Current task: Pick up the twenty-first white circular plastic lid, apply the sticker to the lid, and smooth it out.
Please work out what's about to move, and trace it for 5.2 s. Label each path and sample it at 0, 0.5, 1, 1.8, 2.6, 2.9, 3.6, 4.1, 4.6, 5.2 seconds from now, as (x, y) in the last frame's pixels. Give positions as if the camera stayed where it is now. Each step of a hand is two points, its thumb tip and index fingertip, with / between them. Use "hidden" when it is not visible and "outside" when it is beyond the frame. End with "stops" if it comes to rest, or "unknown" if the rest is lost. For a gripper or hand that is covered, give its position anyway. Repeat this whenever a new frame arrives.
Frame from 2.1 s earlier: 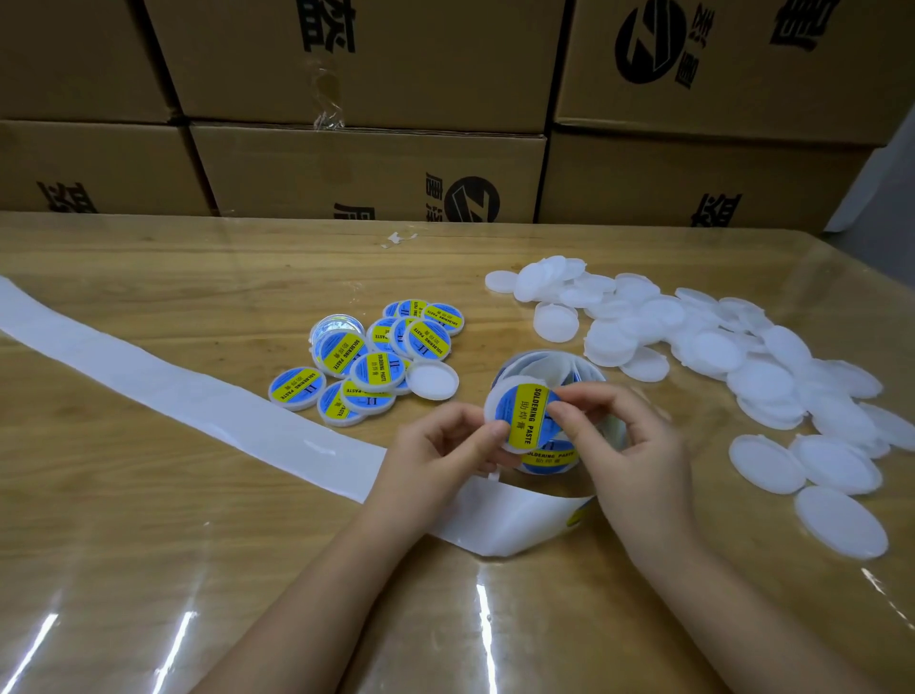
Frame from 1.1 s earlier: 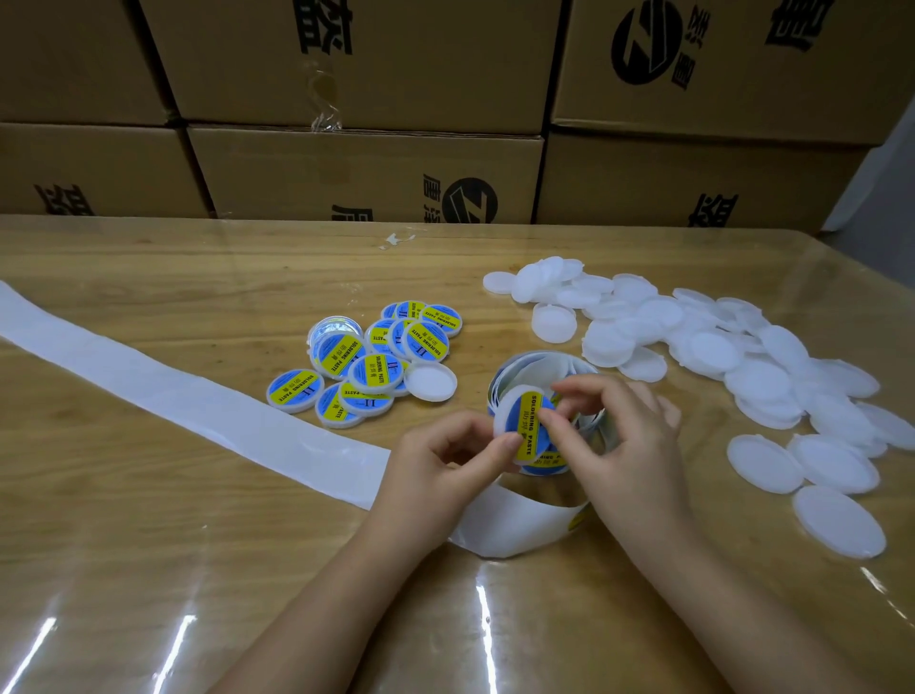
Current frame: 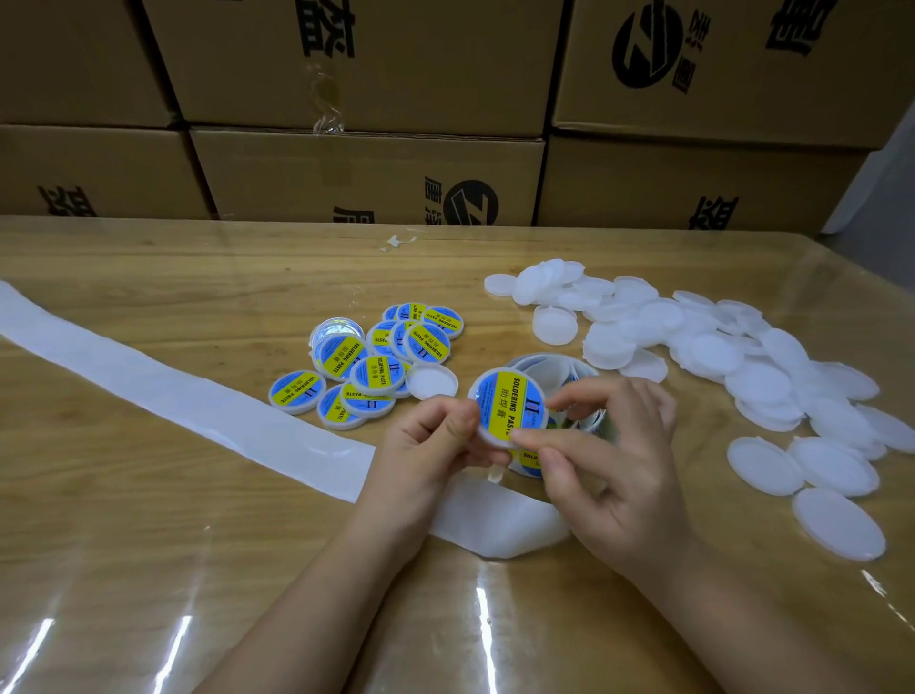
white plastic lid with blue-yellow label: (508, 408) (520, 435) (508, 423) (510, 453) (495, 434) (490, 427) (499, 423) (510, 438) (473, 407) (521, 429)
left hand: (480, 400)/(497, 428) (486, 410)/(513, 449) (471, 399)/(491, 447) (475, 404)/(513, 427) (454, 390)/(509, 405) (448, 387)/(504, 399) (455, 386)/(501, 397) (473, 401)/(506, 414) (430, 374)/(478, 380) (512, 432)/(516, 396)
right hand: (544, 430)/(511, 426) (559, 404)/(524, 389) (518, 441)/(482, 423) (551, 418)/(516, 400) (556, 417)/(524, 396) (557, 420)/(522, 401) (501, 451)/(470, 436) (533, 415)/(503, 387) (533, 431)/(499, 419) (534, 418)/(521, 388)

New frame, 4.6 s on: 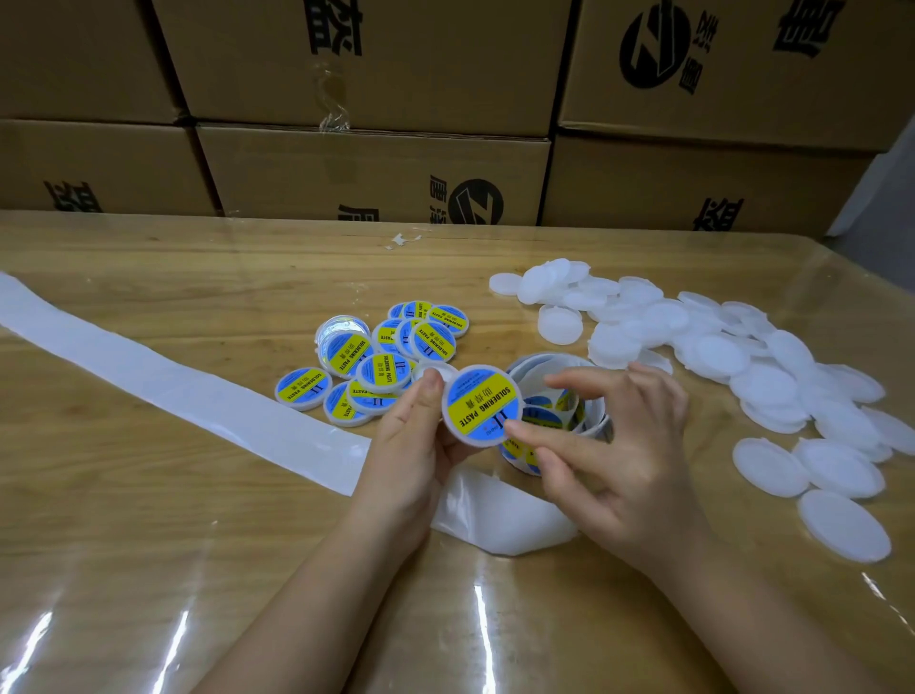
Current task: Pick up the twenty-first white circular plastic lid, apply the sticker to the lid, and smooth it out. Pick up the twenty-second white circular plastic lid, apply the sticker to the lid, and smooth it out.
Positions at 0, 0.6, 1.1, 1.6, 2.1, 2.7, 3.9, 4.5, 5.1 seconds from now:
white plastic lid with blue-yellow label: (482, 405) (529, 427) (377, 374) (393, 384) (397, 386) stops
white plastic lid: (650, 363) (650, 363) (650, 363) (648, 367) (645, 391) (556, 418) (429, 381) (514, 400) (502, 403)
sticker roll with trailing backing strip: (553, 409) (553, 409) (553, 409) (553, 409) (553, 409) (553, 409) (575, 407) stops
round blue-yellow sticker: hidden hidden hidden hidden hidden hidden (512, 454) (512, 454) (500, 483)
left hand: (439, 372)/(486, 378) (520, 430)/(524, 394) (368, 381)/(358, 344) (392, 416)/(399, 390) (424, 396)/(431, 384) (527, 430)/(520, 370) (421, 391)/(398, 411) (490, 407)/(468, 425) (491, 416)/(467, 428)
right hand: (541, 430)/(507, 417) (542, 416)/(529, 387) (646, 375)/(628, 356) (650, 405)/(648, 365) (648, 404)/(651, 407) (575, 426)/(560, 432) (575, 435)/(580, 402) (553, 431)/(568, 410) (518, 465)/(514, 458)

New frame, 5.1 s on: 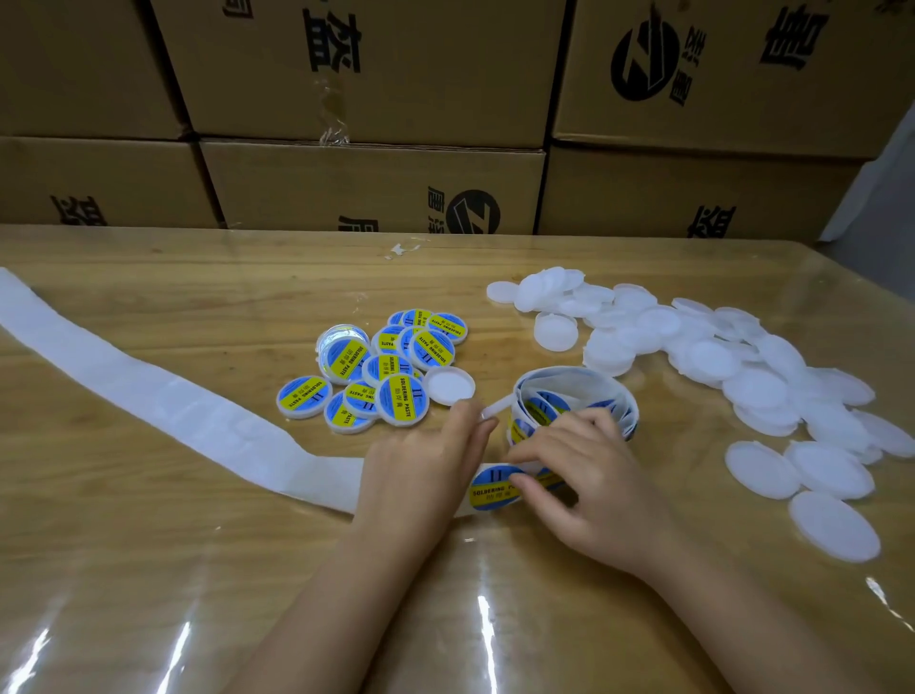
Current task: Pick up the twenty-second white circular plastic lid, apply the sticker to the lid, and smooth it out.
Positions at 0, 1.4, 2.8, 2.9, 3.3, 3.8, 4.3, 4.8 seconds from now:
white plastic lid: (496, 408) (480, 424) (479, 411) (471, 404) (462, 382) (485, 394) (491, 401) (491, 403)
round blue-yellow sticker: (496, 486) (480, 486) (484, 483) (488, 477) (510, 396) (502, 404) (500, 408) (497, 410)
left hand: (487, 421)/(465, 433) (472, 421)/(467, 444) (471, 405)/(472, 423) (461, 400)/(464, 416) (449, 393)/(459, 396) (472, 410)/(492, 413) (481, 413)/(501, 416) (482, 415)/(500, 420)
right hand: (514, 469)/(510, 462) (503, 471)/(462, 443) (488, 444)/(469, 440) (493, 437)/(476, 436) (541, 401)/(531, 395) (529, 403)/(525, 399) (523, 408)/(521, 405) (521, 409)/(522, 407)

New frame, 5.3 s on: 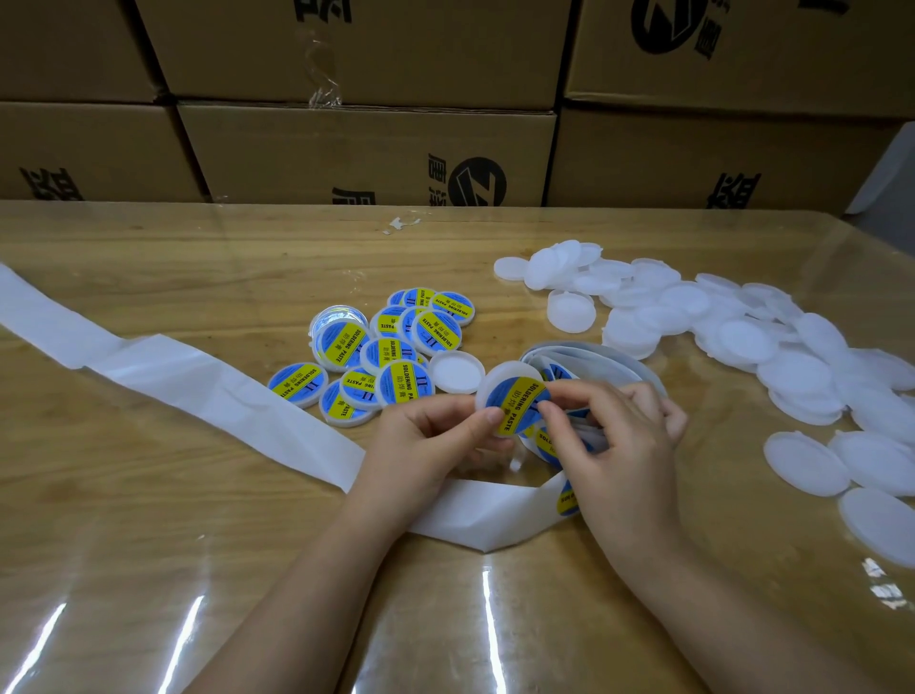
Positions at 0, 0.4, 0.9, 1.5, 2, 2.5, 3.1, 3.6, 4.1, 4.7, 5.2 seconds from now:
white plastic lid: (510, 396) (512, 399) (482, 375) (481, 412) (462, 421) (480, 448) (444, 414) (476, 446) (449, 420) (486, 444) (464, 424)
round blue-yellow sticker: (516, 405) (518, 405) (485, 378) (481, 412) (462, 421) (480, 448) (444, 414) (476, 446) (449, 420) (486, 444) (464, 424)
left hand: (499, 415)/(514, 412) (501, 415)/(515, 416) (471, 387)/(480, 401) (460, 382)/(468, 424) (432, 358)/(474, 409) (464, 374)/(461, 447) (413, 352)/(440, 418) (466, 377)/(461, 439) (422, 356)/(459, 410) (466, 374)/(469, 449) (435, 361)/(454, 434)
right hand: (541, 403)/(541, 398) (542, 401)/(559, 364) (574, 389)/(588, 352) (534, 413)/(504, 385) (505, 447)/(458, 425) (505, 425)/(473, 394) (509, 427)/(474, 406) (510, 425)/(476, 397) (516, 427)/(485, 403) (492, 443)/(456, 422) (521, 425)/(492, 403)

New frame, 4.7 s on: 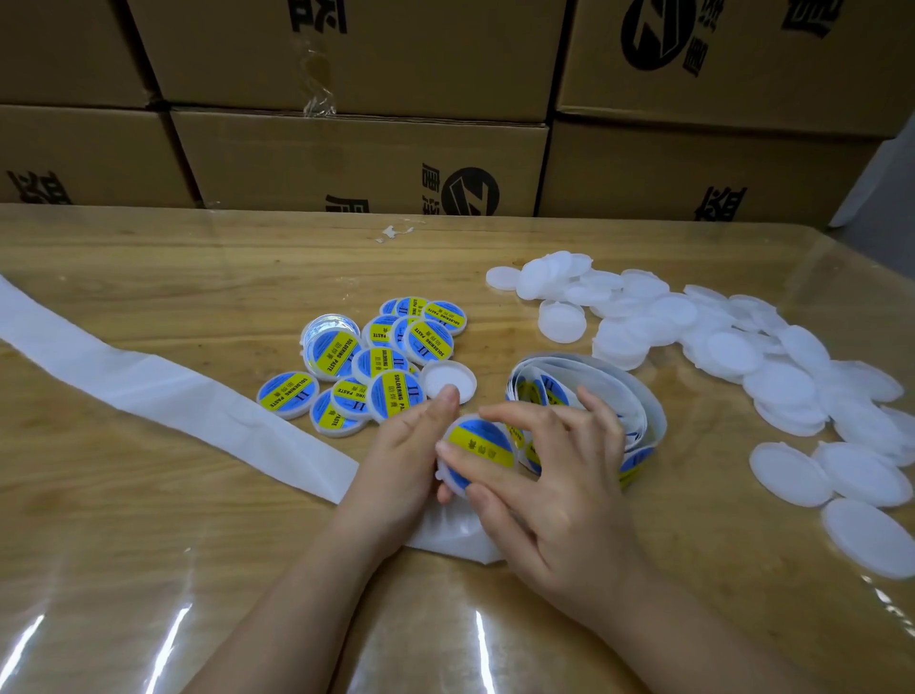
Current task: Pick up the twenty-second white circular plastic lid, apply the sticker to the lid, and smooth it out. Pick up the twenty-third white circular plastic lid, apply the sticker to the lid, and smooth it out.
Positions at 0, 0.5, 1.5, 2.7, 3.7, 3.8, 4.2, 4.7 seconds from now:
white plastic lid: (476, 456) (455, 436) (396, 390) (402, 377) stops
white plastic lid: hidden hidden hidden hidden (517, 429) (536, 439) (500, 400) (497, 399)
sticker roll with trailing backing strip: (585, 409) (585, 409) (585, 409) (585, 409) (585, 409) (585, 409) (569, 410) (564, 412)
round blue-yellow sticker: (476, 456) (454, 436) (396, 391) hidden (402, 384) stops
round blue-yellow sticker: (552, 505) (552, 505) (552, 505) (552, 505) (552, 505) (552, 505) (507, 492) (487, 519)
left hand: (457, 386)/(460, 460) (426, 372)/(445, 446) (388, 373)/(385, 392) (411, 387)/(425, 375) (507, 442)/(512, 394) (521, 438)/(500, 436) (483, 418)/(466, 405) (482, 412)/(457, 422)
right hand: (482, 455)/(447, 433) (511, 437)/(483, 415) (698, 368)/(673, 345) (623, 401)/(611, 376) (536, 449)/(517, 442) (564, 436)/(549, 413) (529, 445)/(516, 415) (503, 469)/(482, 464)

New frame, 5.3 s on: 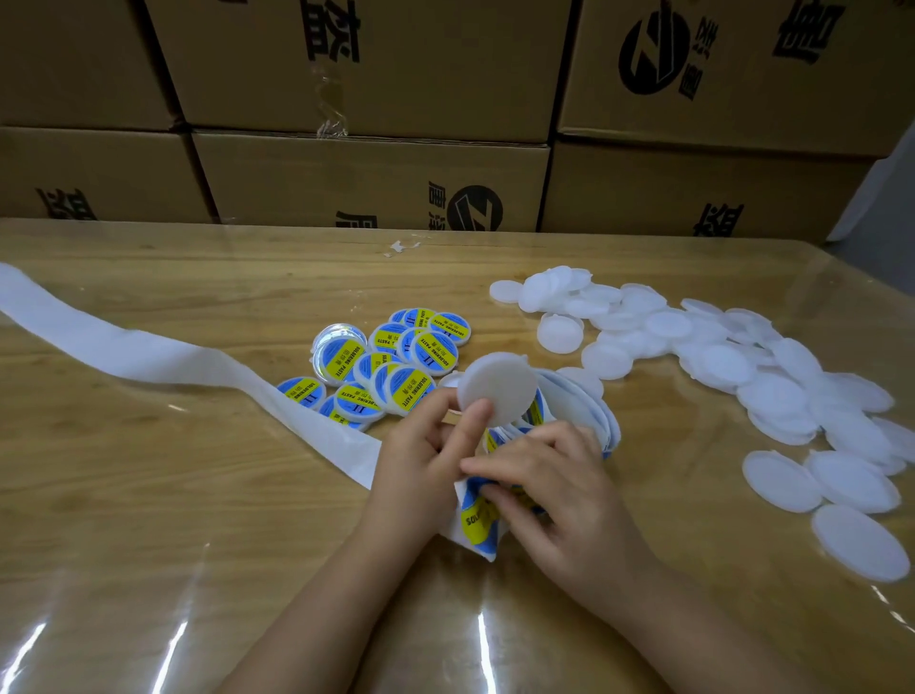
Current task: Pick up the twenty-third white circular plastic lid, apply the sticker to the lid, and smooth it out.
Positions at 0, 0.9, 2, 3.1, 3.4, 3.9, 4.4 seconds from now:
white plastic lid: (497, 388) (439, 371) (522, 404) (522, 405) (521, 408) (533, 411) (516, 409)
sticker roll with trailing backing strip: (558, 419) (557, 418) (549, 453) stops
round blue-yellow sticker: (480, 515) (546, 473) (531, 411) (527, 414) (525, 413) (538, 415) (518, 409)
left hand: (487, 406)/(488, 423) (431, 385)/(424, 420) (510, 424)/(511, 388) (505, 417)/(517, 401) (499, 415)/(515, 403) (531, 429)/(533, 410) (493, 406)/(516, 400)
right hand: (484, 469)/(463, 450) (532, 434)/(521, 435) (556, 412)/(554, 412) (553, 412)/(553, 416) (553, 417)/(550, 417) (543, 414)/(557, 424) (529, 408)/(578, 361)

